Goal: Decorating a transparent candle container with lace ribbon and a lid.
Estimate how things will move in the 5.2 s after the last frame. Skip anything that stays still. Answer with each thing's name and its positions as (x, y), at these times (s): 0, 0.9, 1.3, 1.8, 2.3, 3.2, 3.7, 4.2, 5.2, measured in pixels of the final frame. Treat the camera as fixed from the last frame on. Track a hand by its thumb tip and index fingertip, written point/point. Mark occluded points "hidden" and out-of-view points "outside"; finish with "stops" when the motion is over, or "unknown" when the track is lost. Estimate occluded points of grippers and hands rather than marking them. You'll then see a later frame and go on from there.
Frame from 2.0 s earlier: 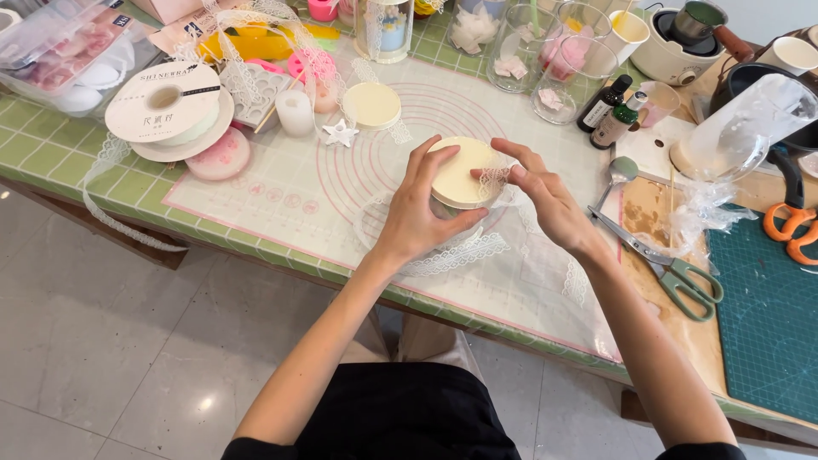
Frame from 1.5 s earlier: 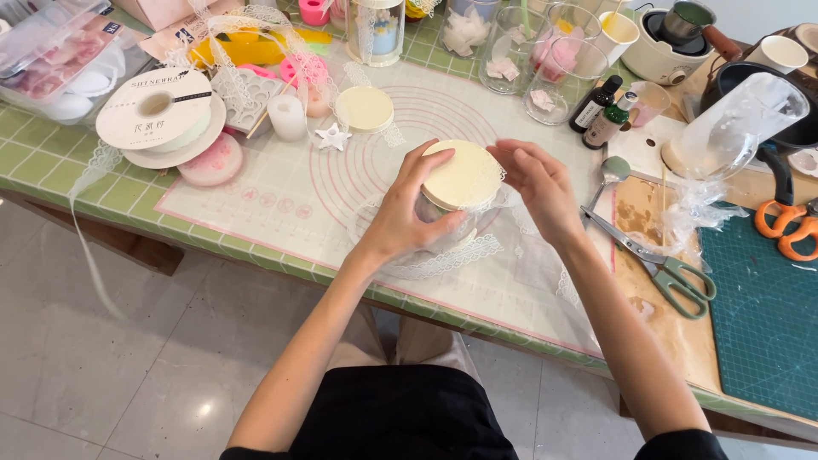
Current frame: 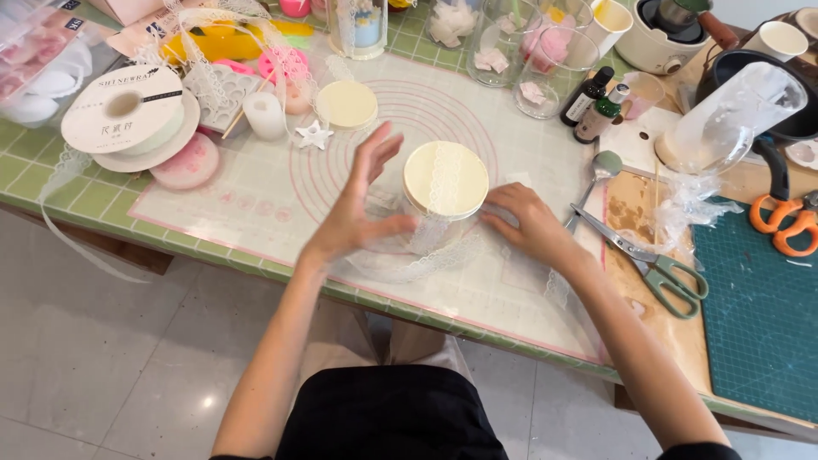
left hand: (418, 234)/(390, 130) (429, 254)/(396, 144) (429, 252)/(397, 144) (432, 261)/(401, 147) (435, 253)/(398, 147) (395, 229)/(389, 168) (388, 209)/(389, 208) (381, 202)/(383, 200) (408, 240)/(408, 231)
right hand: (488, 216)/(485, 201) (498, 231)/(481, 217) (505, 238)/(491, 226) (497, 225)/(492, 215) (494, 217)/(498, 233) (493, 228)/(498, 225) (445, 257)/(480, 192) (458, 249)/(483, 195) (473, 251)/(494, 203)

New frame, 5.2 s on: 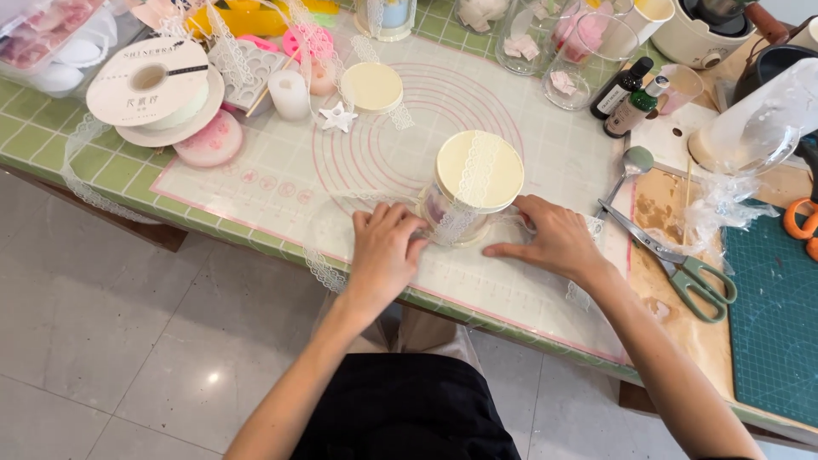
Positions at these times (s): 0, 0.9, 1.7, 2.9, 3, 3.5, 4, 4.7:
white lace ribbon strip: (465, 204) (458, 210) (466, 204) (450, 204) (447, 207) (435, 205) stops
left hand: (421, 238)/(421, 229) (445, 251)/(440, 248) (416, 210)/(403, 190) (481, 251)/(395, 189) (477, 251)/(391, 187) (477, 250)/(400, 176) (480, 251)/(406, 176) (479, 250)/(409, 177)
right hand: (487, 253)/(510, 204) (471, 247)/(509, 232) (513, 228)/(517, 200) (497, 188)/(486, 174) (489, 188)/(476, 168) (474, 181)/(463, 165) stops

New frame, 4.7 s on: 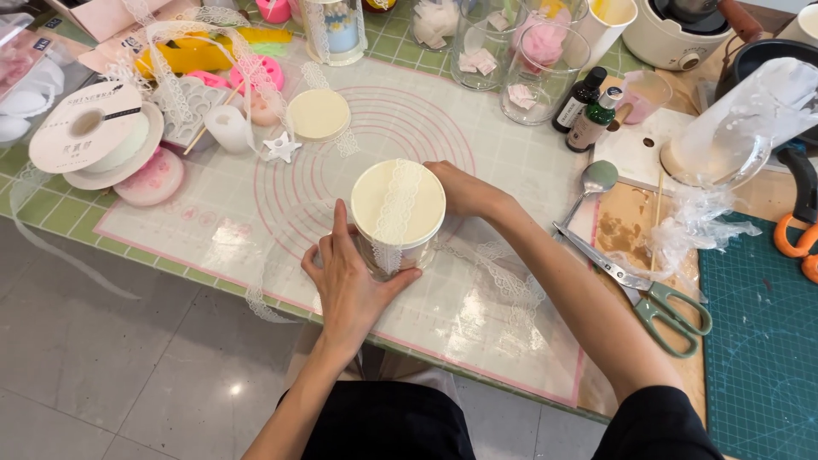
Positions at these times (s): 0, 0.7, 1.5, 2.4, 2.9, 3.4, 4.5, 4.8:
white lace ribbon strip: (392, 230) (409, 229) (413, 223) (416, 222) (412, 224) (407, 227) (412, 221) (395, 230)
left hand: (418, 277)/(334, 206) (401, 300)/(341, 188) (411, 281)/(339, 186) (412, 280)/(341, 187) (412, 280)/(343, 186) (414, 279)/(346, 186) (271, 185)/(277, 182) (317, 178)/(331, 171)
right hand: (417, 203)/(408, 185) (485, 269)/(491, 257) (480, 260)/(482, 249) (472, 235)/(473, 212) (458, 223)/(457, 196) (494, 223)/(476, 202) (516, 151)/(504, 148) (466, 153)/(456, 148)

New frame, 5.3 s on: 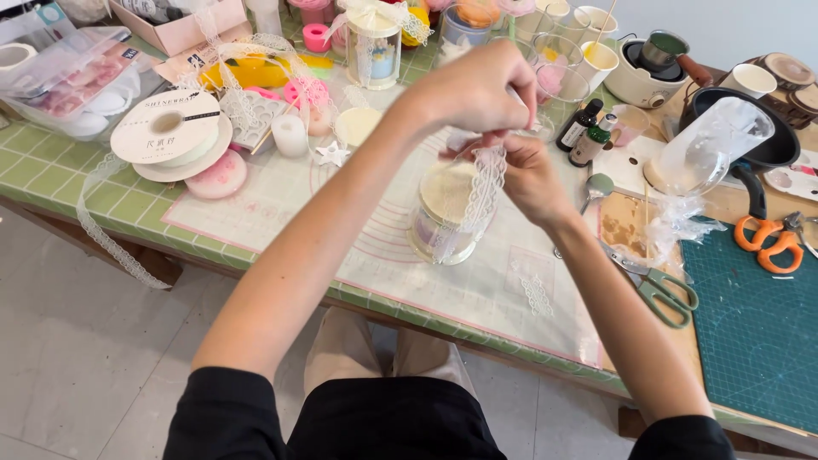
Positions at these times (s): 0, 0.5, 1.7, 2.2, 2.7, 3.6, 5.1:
clear candle container with cream lid: (454, 211) (454, 211) (486, 217) (485, 216) (481, 215) (481, 220) (474, 215)
white lace ribbon strip: (483, 185) (474, 158) (472, 167) (481, 167) (482, 161) (487, 184) (484, 200)
left hand: (514, 118)/(521, 123) (413, 176)/(433, 148) (443, 243)/(426, 178) (470, 195)/(473, 162) (497, 203)/(481, 160) (506, 177)/(512, 174) (416, 276)/(413, 273)
right hand: (479, 155)/(466, 154) (475, 145)/(465, 146) (479, 145)/(472, 152) (487, 143)/(479, 149) (493, 133)/(485, 135) (528, 176)/(543, 126) (508, 210)/(502, 199)

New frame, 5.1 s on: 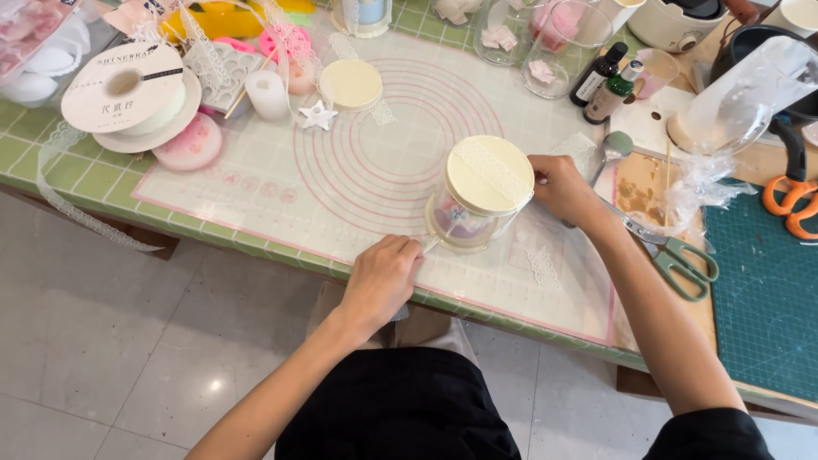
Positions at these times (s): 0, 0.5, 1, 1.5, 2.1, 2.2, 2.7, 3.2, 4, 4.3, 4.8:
left hand: (419, 260)/(415, 258) (395, 279)/(409, 262) (397, 280)/(404, 271) (396, 281)/(402, 274) (396, 282)/(401, 276) (395, 282)/(400, 276) (381, 257)/(388, 250) (393, 239)/(394, 235) (465, 195)/(482, 189) (474, 196)/(477, 191) (342, 260)/(318, 250)
right hand: (518, 183)/(512, 171) (516, 174)/(508, 162) (514, 170)/(507, 162) (516, 169)/(505, 158) (511, 170)/(505, 161) (511, 169)/(505, 162) (515, 170)/(507, 157) (537, 173)/(530, 163) (544, 159)/(554, 152) (549, 173)/(541, 155) (552, 190)/(551, 176)

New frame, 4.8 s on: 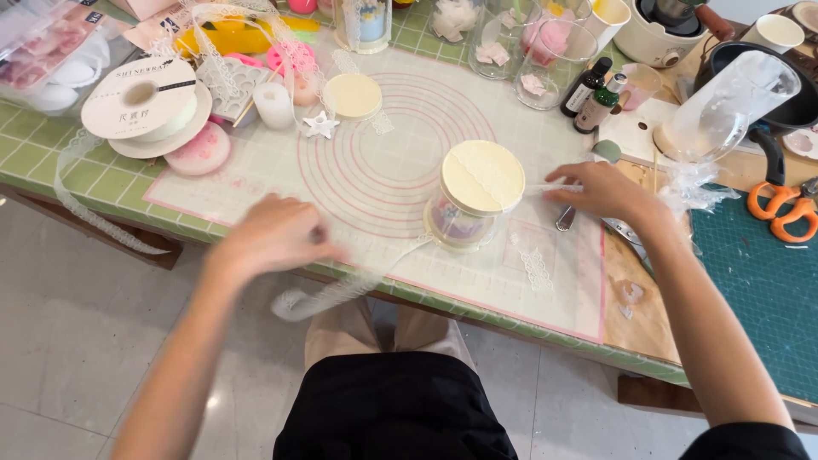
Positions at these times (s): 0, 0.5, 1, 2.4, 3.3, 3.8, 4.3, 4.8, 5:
white lace ribbon strip: (483, 178) (483, 175) (470, 172) (474, 172) (474, 171) (478, 167) (469, 168) stops
left hand: (345, 260)/(322, 251) (425, 245)/(409, 238) (413, 242)/(393, 241) (421, 237)/(415, 232) (420, 236)/(404, 234) (419, 231)/(410, 234) (419, 229)/(414, 234) (421, 231)/(416, 236) (416, 226)/(412, 231)
right hand: (548, 196)/(546, 182) (512, 185)/(506, 190) (504, 181)/(504, 188) (487, 182)/(485, 171) (486, 181)/(480, 166) (485, 198)/(478, 178) (484, 183)/(478, 175) (488, 182)/(481, 182) (496, 190)/(480, 183)

